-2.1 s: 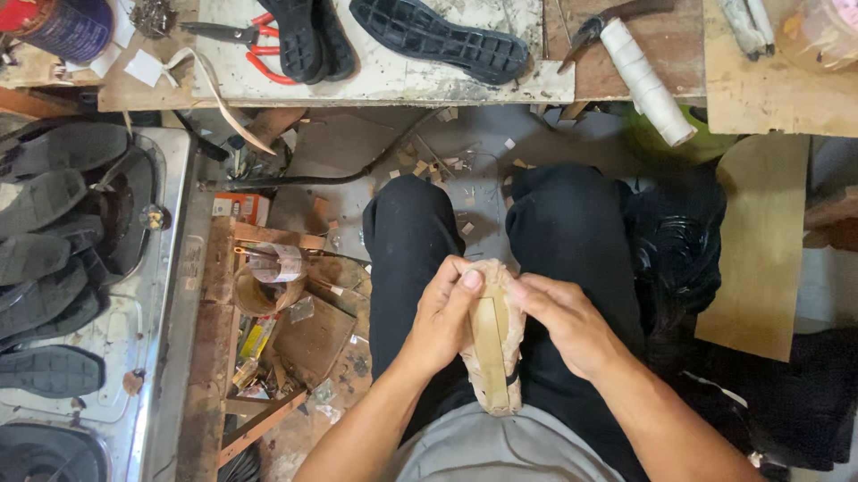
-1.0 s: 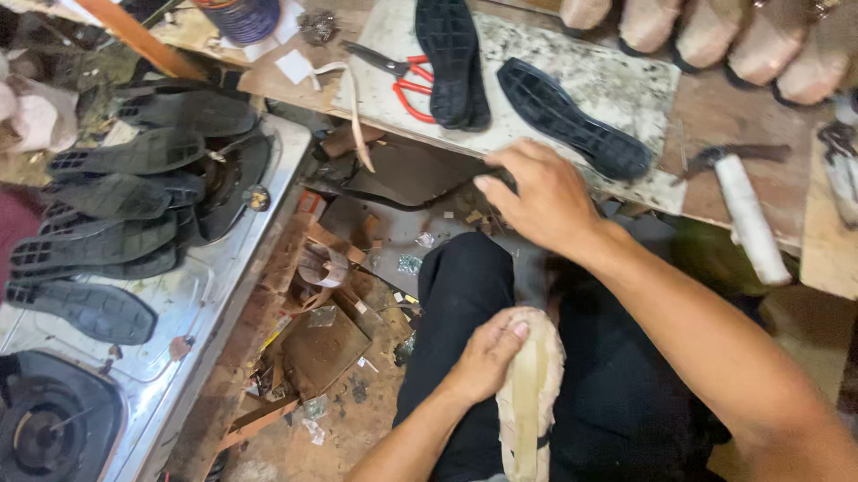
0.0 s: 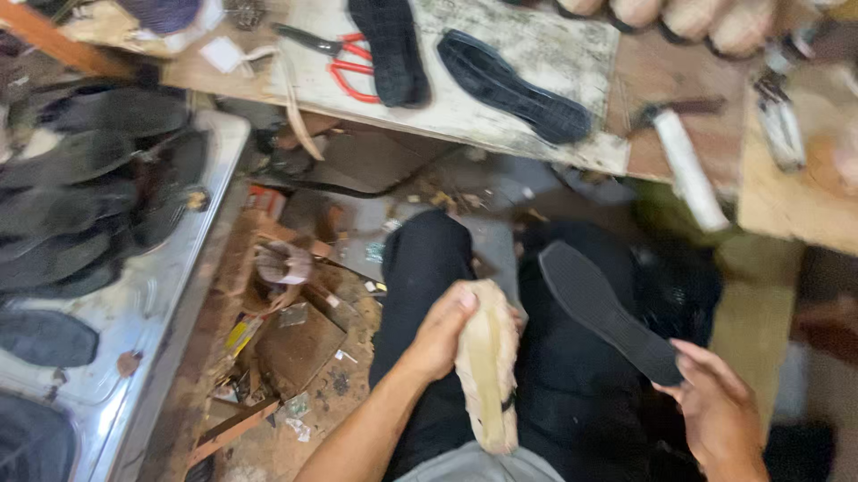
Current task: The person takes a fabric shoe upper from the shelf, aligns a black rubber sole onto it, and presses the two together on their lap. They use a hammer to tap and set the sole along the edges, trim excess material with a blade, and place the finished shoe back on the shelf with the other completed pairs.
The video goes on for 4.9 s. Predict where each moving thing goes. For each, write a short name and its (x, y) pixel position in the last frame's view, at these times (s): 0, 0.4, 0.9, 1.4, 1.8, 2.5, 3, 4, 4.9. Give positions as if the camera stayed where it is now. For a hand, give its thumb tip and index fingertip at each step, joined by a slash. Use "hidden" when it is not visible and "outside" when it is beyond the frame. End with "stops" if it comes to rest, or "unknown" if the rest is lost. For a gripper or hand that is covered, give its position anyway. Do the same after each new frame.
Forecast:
beige fabric shoe upper on last: (488, 364) (537, 390) (517, 362) (530, 350) (527, 366) (517, 396) (510, 411) (571, 319) (545, 306)
black rubber sole: (606, 313) (621, 311) (539, 410) (541, 413) (532, 424) (496, 434) (485, 444) (569, 373) (558, 337)
left hand: (467, 294)/(492, 295) (489, 325)/(517, 305) (479, 352)/(524, 309) (531, 373)/(534, 325) (526, 382)/(528, 347) (491, 402)/(493, 388) (462, 412)/(455, 393) (549, 394)/(543, 360) (569, 292)/(555, 259)
right hand: (684, 352)/(674, 338) (620, 341)/(655, 302) (560, 422)/(550, 407) (558, 422)/(548, 408) (547, 442)/(541, 428) (517, 448)/(515, 440) (541, 463)/(542, 453) (595, 361)/(614, 318) (573, 325)/(581, 307)

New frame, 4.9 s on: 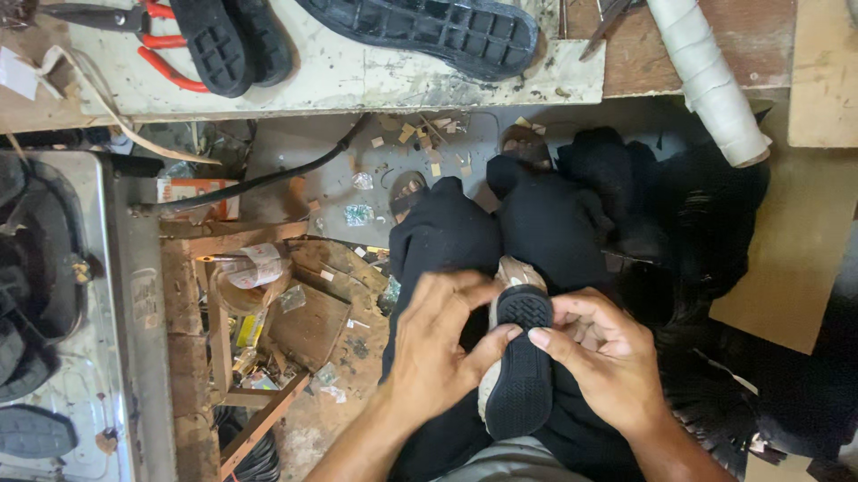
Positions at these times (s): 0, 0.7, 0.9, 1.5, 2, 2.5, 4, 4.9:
beige fabric shoe upper on last: (493, 335) (514, 406) (522, 428) outside outside outside (471, 479) (468, 476)
black rubber sole: (520, 361) (542, 441) outside outside outside outside outside outside
left hand: (512, 329)/(490, 283) (549, 436)/(541, 369) (546, 475)/(535, 437) outside outside outside outside outside/(447, 471)
right hand: (540, 337)/(548, 312) (559, 413)/(571, 384) (553, 458)/(565, 429) outside outside outside outside outside

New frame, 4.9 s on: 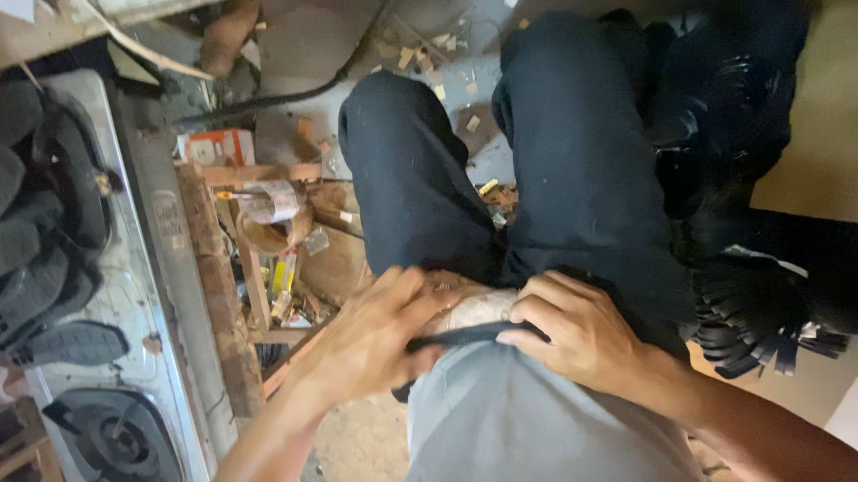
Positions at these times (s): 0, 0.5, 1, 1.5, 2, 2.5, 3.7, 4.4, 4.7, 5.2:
beige fabric shoe upper on last: (472, 304) (494, 295) (490, 286) (511, 306) (493, 253) (496, 259) (462, 292) (461, 304) (466, 305) (453, 315)
black rubber sole: (472, 335) (491, 316) (496, 314) (528, 316) (481, 313) hidden (448, 340) (454, 346) (461, 350) (462, 358)
left hand: (428, 358)/(450, 300) (483, 334)/(490, 279) (470, 326)/(480, 270) (507, 344)/(506, 288) (463, 296)/(478, 248) (459, 217)/(406, 128) (435, 348)/(441, 318) (432, 349)/(437, 326) (440, 356)/(442, 332) (438, 366)/(435, 337)
right hand: (503, 337)/(521, 321) (495, 313)/(509, 303) (522, 320)/(530, 285) (523, 324)/(543, 305) (568, 282)/(524, 236) (511, 308)/(525, 230) (448, 347)/(465, 340) (485, 351)/(478, 328) (481, 346)/(492, 333) (462, 344)/(484, 314)

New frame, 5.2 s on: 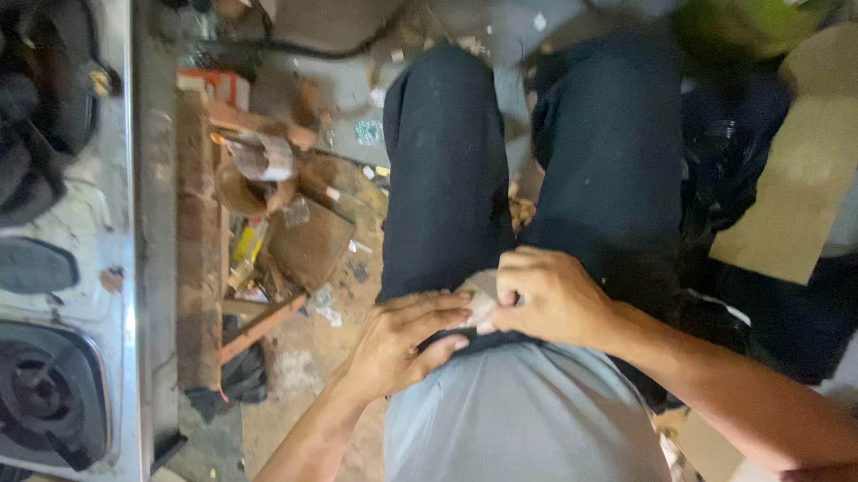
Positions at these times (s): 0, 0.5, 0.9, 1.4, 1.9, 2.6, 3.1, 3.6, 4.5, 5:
beige fabric shoe upper on last: (483, 297) (499, 269) (544, 257) (528, 256) (530, 220) (533, 214) (528, 206) (524, 222) (590, 337) (638, 354)
black rubber sole: (485, 340) (491, 303) (568, 224) (554, 246) (562, 204) (568, 183) (558, 168) (555, 192) (616, 338) (604, 266)
hammer with white wrapped handle: hidden outside (743, 117) (628, 318) (636, 259) (645, 225) (648, 215) (646, 191) (704, 383) (727, 363)
left hand: (460, 345)/(463, 316) (425, 245)/(431, 232) (529, 149)/(530, 111) (551, 138)/(547, 147) (555, 123)/(545, 129) (589, 183)/(544, 115) (576, 194)/(540, 123) (571, 209)/(547, 138) (610, 378)/(638, 304) (662, 428)/(682, 259)
right hand: (484, 328)/(513, 301) outside (735, 96)/(795, 7) (589, 304)/(592, 275) (600, 230)/(603, 216) (614, 191)/(597, 185) (608, 180)/(591, 183) (588, 169)/(574, 170) (661, 386)/(652, 333) (660, 366)/(653, 285)

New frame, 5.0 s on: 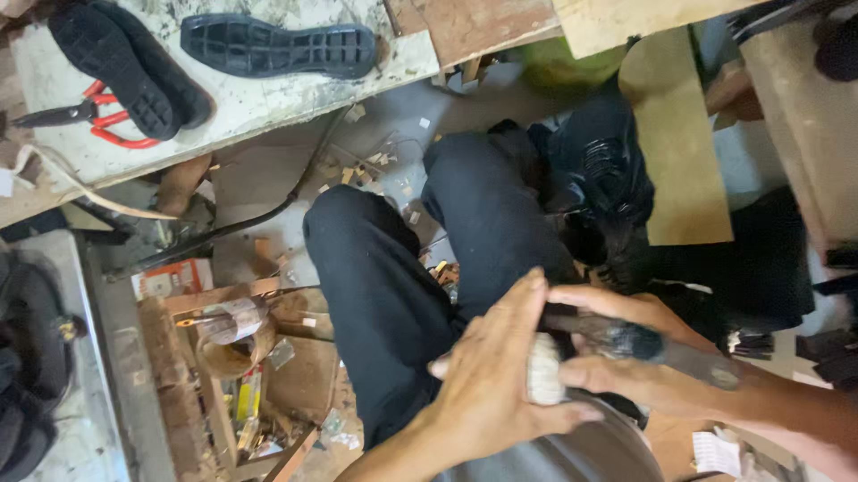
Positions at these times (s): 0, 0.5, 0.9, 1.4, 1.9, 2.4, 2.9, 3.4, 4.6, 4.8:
beige fabric shoe upper on last: (540, 368) (462, 288) (431, 274) (429, 267) (431, 262) (437, 275) (437, 298) (429, 285) (392, 256) (401, 325)
black rubber sole: (499, 306) (479, 261) (458, 261) (457, 253) (461, 251) (468, 245) (466, 291) (458, 276) (423, 253) (437, 319)
hammer with white wrapped handle: (630, 343) (565, 373) (532, 378) (529, 324) (537, 282) (536, 249) (544, 271) (540, 241) (516, 228) (552, 318)
left hand: (589, 422)/(535, 283) (445, 317)/(473, 284) (422, 280)/(476, 282) (423, 283)/(473, 282) (425, 279)/(474, 276) (444, 303)/(467, 281) (429, 246)/(422, 234) (423, 231)/(427, 223) (413, 278)/(394, 230) (431, 364)/(406, 301)
right hand: (573, 369)/(546, 303) (535, 386)/(535, 320) (505, 375)/(502, 343) (494, 334)/(493, 312) (495, 284)/(500, 271) (510, 247)/(524, 268) (506, 267)/(518, 298) (509, 250)/(490, 255) (484, 249)/(461, 236) (525, 338)/(501, 317)

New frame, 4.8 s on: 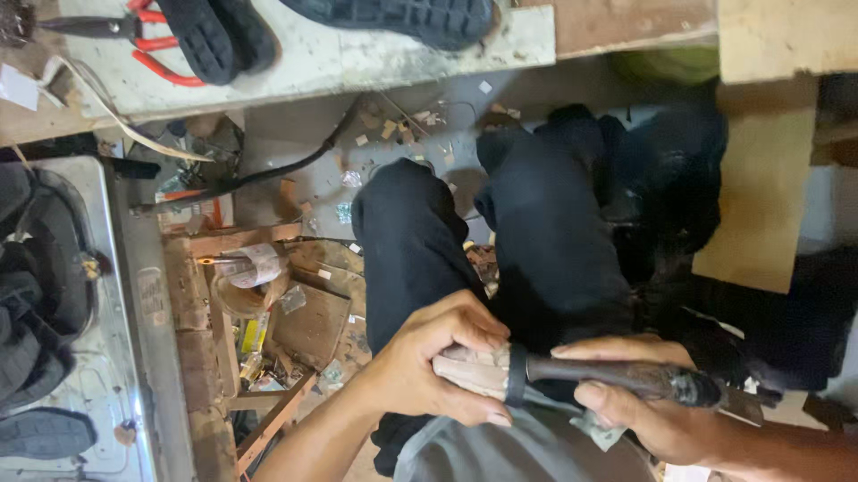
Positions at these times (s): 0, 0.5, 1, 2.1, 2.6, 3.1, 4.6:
beige fabric shoe upper on last: (475, 371) (474, 435) (464, 363) (490, 298) (483, 303) (481, 304) (457, 252)
black rubber sole: (516, 375) (518, 436) (499, 329) (522, 300) (518, 303) (515, 305) (479, 270)
hammer with white wrapped handle: (623, 382) (621, 414) (552, 451) (613, 369) (604, 336) (616, 340) (554, 359)
left hand: (500, 418)/(487, 349) (495, 475)/(487, 409) (405, 372)/(473, 360) (494, 333)/(505, 310) (485, 336)/(502, 314) (484, 339)/(504, 315) (426, 325)/(404, 269)
right hand: (589, 396)/(562, 361) (575, 469)/(567, 353) (522, 476)/(510, 465) (567, 374)/(556, 351) (564, 340)/(552, 330) (570, 349)/(552, 339) (530, 367)/(520, 324)

